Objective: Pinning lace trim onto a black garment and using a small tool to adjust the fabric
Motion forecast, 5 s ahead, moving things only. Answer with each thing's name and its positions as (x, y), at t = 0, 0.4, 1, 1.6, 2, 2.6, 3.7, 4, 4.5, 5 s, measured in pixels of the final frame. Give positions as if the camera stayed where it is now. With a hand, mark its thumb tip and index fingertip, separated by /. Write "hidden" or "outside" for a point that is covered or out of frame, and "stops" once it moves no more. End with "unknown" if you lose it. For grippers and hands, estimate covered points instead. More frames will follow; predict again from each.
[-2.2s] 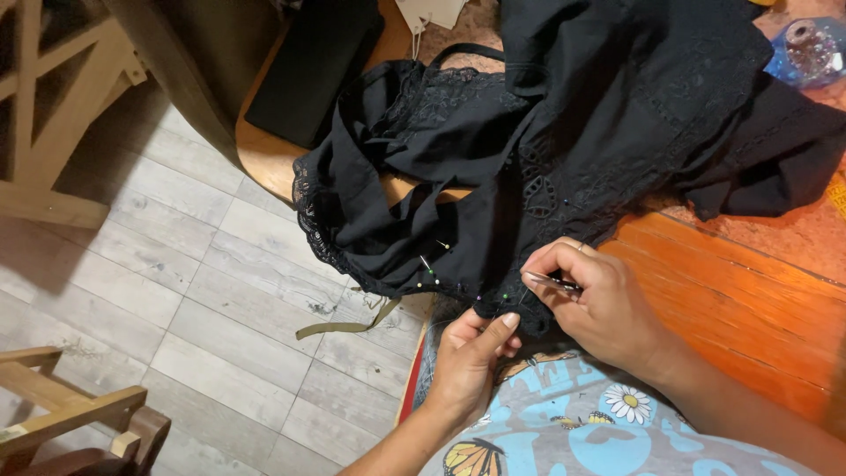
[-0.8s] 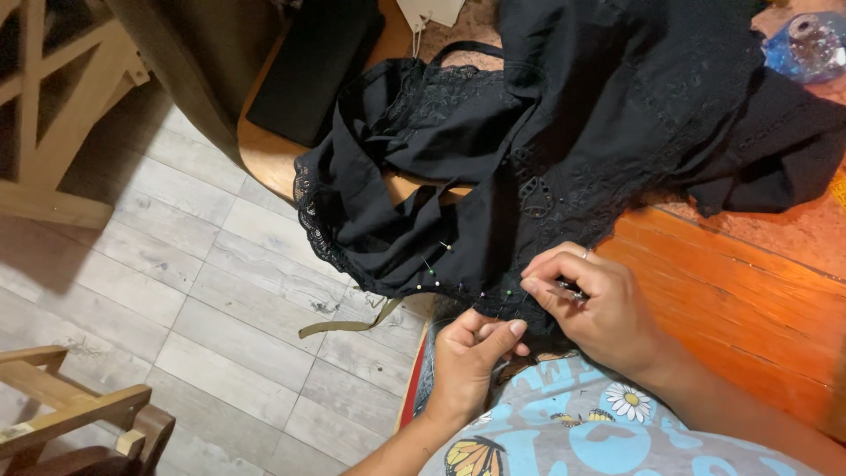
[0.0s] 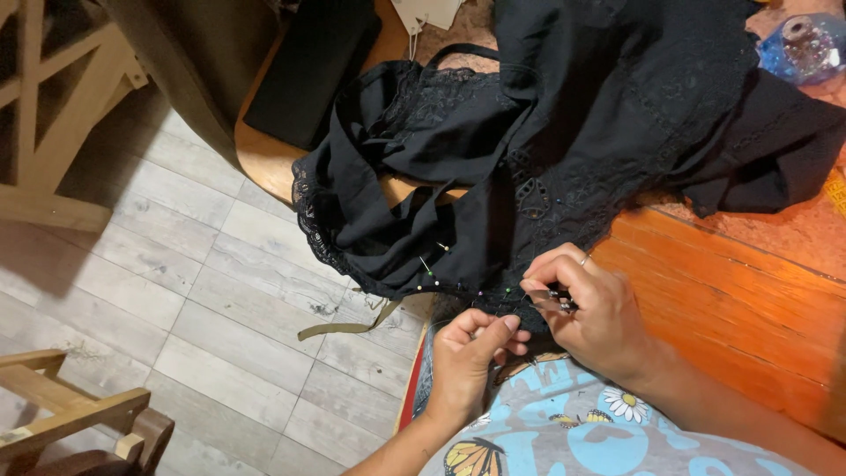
black lace-trimmed garment: (543, 151) (542, 151) (544, 152) (544, 153) (543, 153) (546, 154) (556, 150) (551, 139) stops
small metal thread snips: (555, 299) (547, 303) (556, 301) (556, 300) (556, 300) (564, 285) (598, 275) (559, 210) (521, 203) (529, 187)
left hand: (514, 319)/(501, 331) (514, 317)/(501, 331) (508, 315)/(487, 323) (508, 322)/(503, 340) (508, 321)/(506, 343) (506, 315)/(490, 331) (510, 281)/(499, 269) (483, 252)/(485, 233) (482, 242)/(490, 240) (493, 250)/(491, 251)
right hand: (531, 286)/(536, 289) (533, 291)/(540, 287) (525, 292)/(529, 292) (535, 285)/(539, 291) (526, 289)/(532, 294) (534, 282)/(534, 272) (545, 288)/(548, 264) (526, 216)/(524, 215) (492, 225)/(503, 215) (496, 212)/(498, 216)

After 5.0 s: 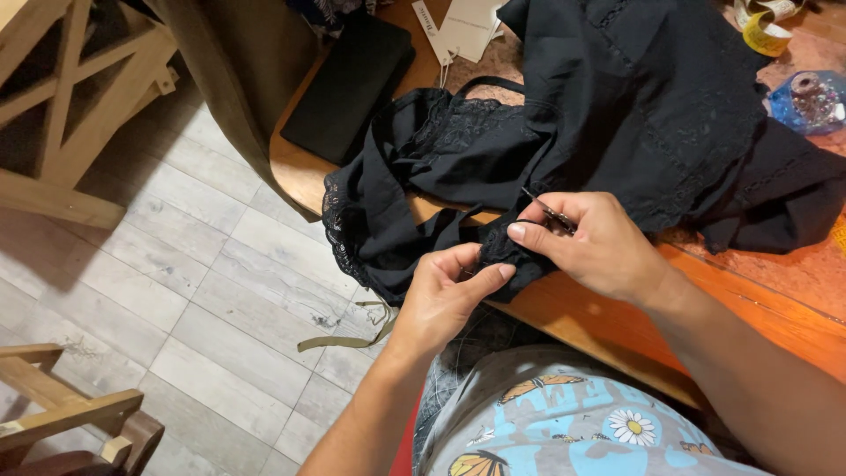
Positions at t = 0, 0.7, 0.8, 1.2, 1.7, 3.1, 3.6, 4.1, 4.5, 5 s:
black lace-trimmed garment: (574, 164) (574, 162) (574, 163) (577, 165) (563, 179) (544, 185) stops
small metal thread snips: (550, 213) (569, 207) (587, 221) (559, 225) (583, 367) (548, 329) (560, 351) (551, 350) (549, 348) (561, 350)
left hand: (513, 270)/(510, 271) (515, 267)/(514, 268) (506, 264)/(508, 270) (505, 270)/(509, 278) (527, 373)/(493, 370) (531, 333)/(522, 342) (516, 347)/(501, 352) stops
right hand: (516, 234)/(518, 238) (539, 236)/(531, 217) (535, 240)/(540, 226) (527, 243)/(523, 217) (578, 346)/(554, 335) (554, 331)/(543, 337) (543, 349)/(557, 363) (537, 351)/(545, 354) (534, 350)/(542, 354) (538, 352)/(532, 336)

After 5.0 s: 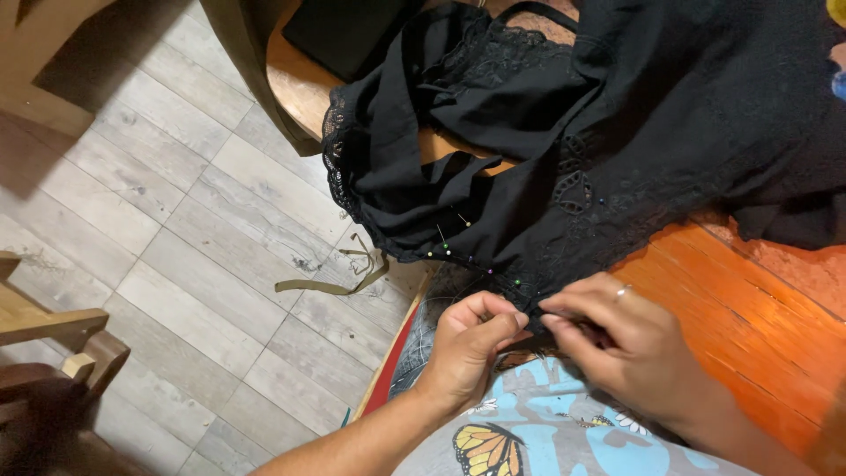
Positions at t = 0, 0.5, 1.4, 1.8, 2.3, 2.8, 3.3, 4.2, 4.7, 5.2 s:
black lace-trimmed garment: (584, 143) (586, 144) (588, 144) (591, 147) (592, 149) (593, 148) (599, 149) (603, 138) (597, 135) (594, 135)
small metal thread snips: (576, 327) (560, 323) (568, 355) (656, 376) (578, 347) (575, 344) (625, 296) (665, 253) (632, 272) (634, 243)
left hand: (524, 318)/(508, 318) (527, 324)/(524, 322) (524, 314)/(520, 311) (522, 316)/(514, 320) (508, 297)/(491, 317) (526, 288)/(470, 305) (503, 263)/(532, 350) (558, 247)/(552, 256) (556, 251)/(554, 248) (553, 246)/(552, 248)
right hand: (550, 326)/(546, 308) (539, 326)/(544, 308) (545, 357)/(548, 355) (596, 387)/(630, 381) (555, 337)/(549, 317) (556, 344)/(551, 322) (574, 288)/(577, 315) (598, 241)/(614, 224) (583, 240)/(586, 239) (581, 243)/(600, 217)

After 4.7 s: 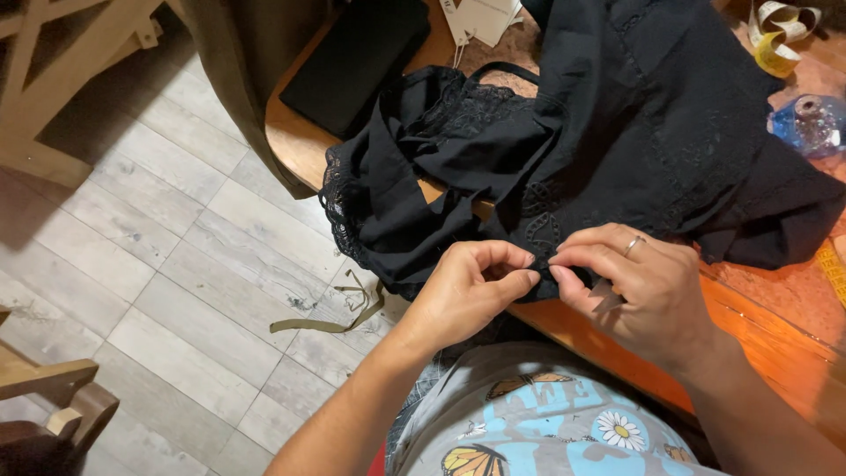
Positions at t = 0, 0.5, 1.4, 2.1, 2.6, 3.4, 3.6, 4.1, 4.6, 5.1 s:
small metal thread snips: (603, 290) (604, 263) (562, 272) (562, 272) (556, 268) (556, 267) (557, 266) (593, 251) (590, 240) (594, 214)
right hand: (557, 262)/(559, 262) (558, 266)/(573, 241) (557, 282)/(578, 263) (556, 281)/(574, 263) (550, 270)/(569, 263) (550, 272)/(569, 259) (552, 270)/(570, 260) (554, 274)/(567, 227) (557, 251)/(575, 220) (558, 238)/(573, 206)

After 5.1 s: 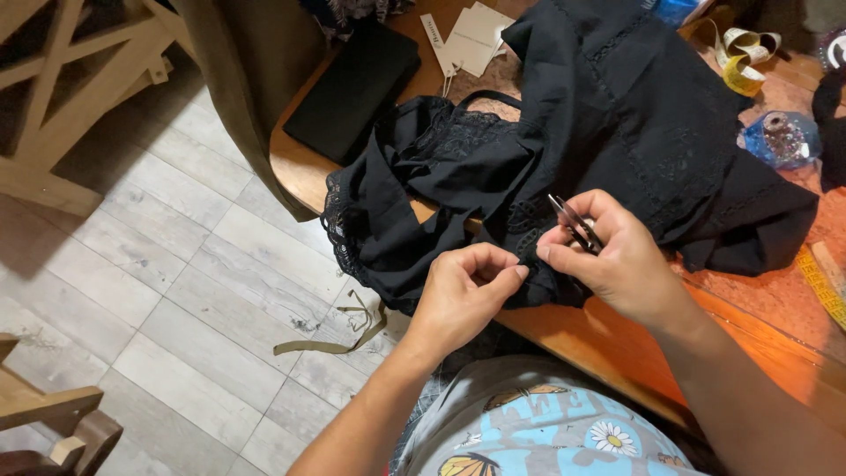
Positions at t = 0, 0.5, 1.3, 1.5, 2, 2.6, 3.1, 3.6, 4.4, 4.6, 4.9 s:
small metal thread snips: (576, 226) (578, 224) (537, 269) (535, 265) (537, 259) (535, 256) (532, 256) (531, 257) (585, 236) (578, 234) (576, 228)
right hand: (544, 250)/(557, 220) (542, 248)/(560, 221) (556, 281)/(563, 279) (556, 277)/(563, 273) (555, 265)/(558, 274) (552, 262)/(556, 263) (549, 260)/(554, 261) (543, 254)/(545, 254) (536, 273)/(552, 206) (548, 250)/(556, 216) (548, 247)/(562, 216)

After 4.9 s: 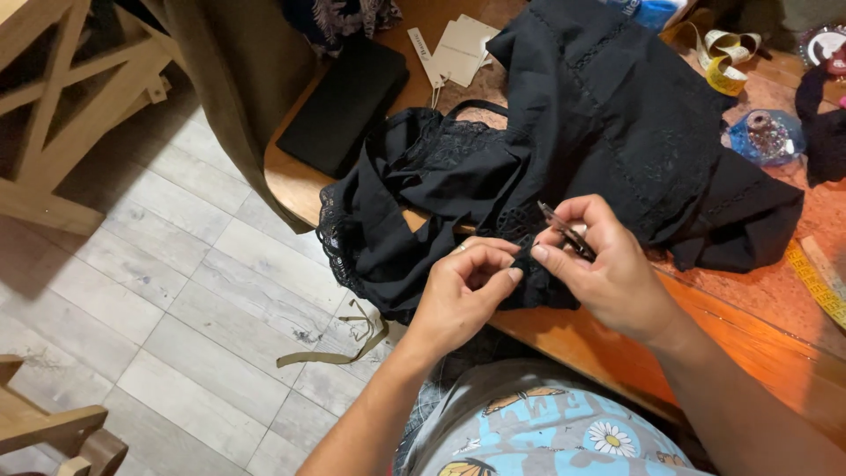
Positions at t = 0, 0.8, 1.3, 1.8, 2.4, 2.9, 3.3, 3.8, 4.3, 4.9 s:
small metal thread snips: (566, 231) (531, 274) (528, 263) (524, 258) (522, 256) (520, 254) (565, 233) (567, 223) (527, 266) (522, 257)
left hand: (516, 273)/(514, 269) (508, 266)/(507, 264) (508, 266)/(508, 266) (506, 265)/(505, 261) (506, 263)/(506, 261) (510, 267)/(508, 266) (512, 265)/(513, 262) (508, 265)/(509, 267) (502, 267)/(497, 268) (502, 267)/(498, 268)
right hand: (540, 251)/(552, 220) (552, 275)/(556, 279) (547, 266)/(557, 268) (543, 261)/(552, 262) (539, 259)/(553, 259) (530, 253)/(545, 253) (526, 254)/(533, 214) (530, 242)/(545, 214) (549, 262)/(558, 266) (540, 255)/(553, 257)

